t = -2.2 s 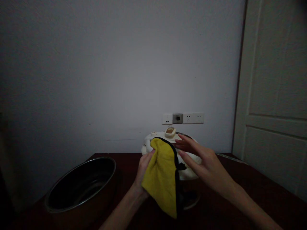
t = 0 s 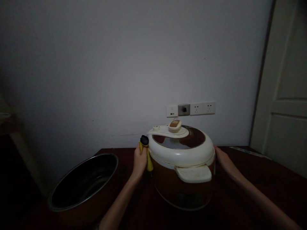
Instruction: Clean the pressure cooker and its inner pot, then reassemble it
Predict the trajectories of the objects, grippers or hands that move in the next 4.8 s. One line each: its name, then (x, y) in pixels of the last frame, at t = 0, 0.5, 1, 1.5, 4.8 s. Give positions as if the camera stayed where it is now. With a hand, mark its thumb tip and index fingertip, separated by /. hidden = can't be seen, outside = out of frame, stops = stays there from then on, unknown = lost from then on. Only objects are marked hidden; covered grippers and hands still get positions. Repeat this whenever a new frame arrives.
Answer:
yellow cleaning cloth with black trim: (143, 145) (140, 139) (168, 146) hidden (169, 137)
right hand: (213, 148)/(204, 148) (213, 147)/(205, 148) (212, 146)/(203, 146) (210, 149)/(205, 151) (174, 144)/(166, 140)

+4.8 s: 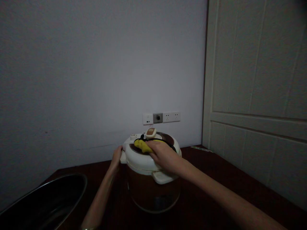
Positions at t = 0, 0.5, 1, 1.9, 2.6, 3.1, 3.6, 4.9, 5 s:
yellow cleaning cloth with black trim: (146, 146) (163, 128) (160, 147) (125, 135) (135, 153) (197, 197) (190, 219) hidden hidden
white and brown pressure cooker lid: (152, 149) (152, 149) (152, 149) (152, 149) (152, 149) (152, 149) (152, 149) (152, 143) (152, 138)
left hand: (124, 145)/(126, 149) (123, 146)/(126, 148) (117, 143)/(117, 137) (124, 136)/(123, 133) (145, 162)/(145, 148) (207, 218)/(206, 205) outside/(192, 229) (157, 132)/(158, 127) (157, 128)/(158, 124)
right hand: (151, 152)/(144, 149) (162, 130)/(159, 131) (159, 154)/(155, 154) (178, 139)/(173, 141) (179, 146)/(175, 150) (199, 147)/(194, 150) (183, 143)/(177, 139) (186, 141)/(181, 134) (185, 143)/(179, 132)

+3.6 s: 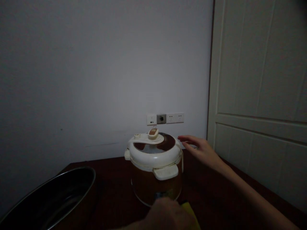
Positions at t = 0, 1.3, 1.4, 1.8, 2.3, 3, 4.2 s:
white and brown pressure cooker lid: (154, 148) (154, 144) (154, 139) (152, 127) (150, 119) (146, 114) (146, 115)
left hand: (188, 227)/(188, 223) (159, 133)/(161, 128) (159, 128)/(160, 125) (156, 117)/(157, 120) (143, 100)/(146, 101) (134, 103)/(136, 102) (133, 102)/(131, 101)
right hand: (183, 143)/(177, 139) (187, 142)/(182, 135) (185, 143)/(180, 133) (177, 127)/(172, 120) (169, 110)/(164, 108) (158, 100)/(155, 102) (156, 100)/(156, 104)

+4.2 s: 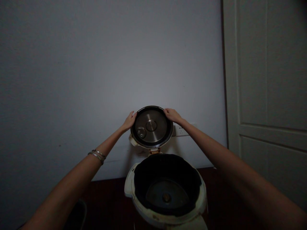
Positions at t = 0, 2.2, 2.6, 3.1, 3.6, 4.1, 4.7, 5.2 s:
yellow cleaning cloth with black trim: hidden hidden (163, 120) (140, 123) (147, 118) (159, 128) (149, 136) (161, 128)
left hand: (137, 112)/(135, 111) (123, 148)/(127, 143) (129, 142)/(127, 139) (133, 142)/(130, 139) stops

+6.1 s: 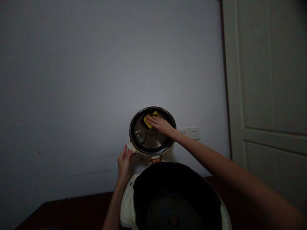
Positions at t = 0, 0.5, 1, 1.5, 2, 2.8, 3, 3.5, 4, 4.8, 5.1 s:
yellow cleaning cloth with black trim: (150, 120) (156, 136) (159, 126) (139, 129) (156, 120) (149, 128) (154, 124) (148, 130) (161, 126) (155, 119) (158, 130)
right hand: (154, 126)/(145, 121) (159, 142)/(152, 139) (160, 133)/(153, 128) (143, 134)/(136, 132) (159, 125)/(152, 121) (152, 135)/(145, 131) (157, 131)/(149, 126) (152, 135)/(144, 132) (164, 131)/(157, 125) (158, 125)/(150, 119) (160, 137)/(154, 131)

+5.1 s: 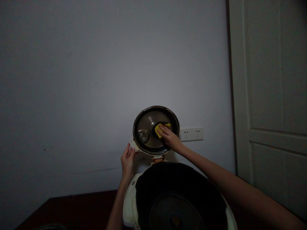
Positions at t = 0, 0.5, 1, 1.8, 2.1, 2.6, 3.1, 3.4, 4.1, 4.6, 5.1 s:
yellow cleaning cloth with black trim: (161, 130) (148, 123) (164, 129) (160, 129) (147, 123) (164, 125) (157, 140) (152, 141) (158, 119) (157, 139) (144, 124)
right hand: (163, 136)/(156, 131) (152, 130)/(144, 127) (166, 134)/(159, 130) (163, 133)/(155, 129) (150, 130)/(143, 127) (167, 132)/(159, 126) (158, 147)/(152, 143) (153, 147)/(148, 144) (160, 125)/(154, 119) (159, 144)/(152, 138) (147, 129)/(140, 126)

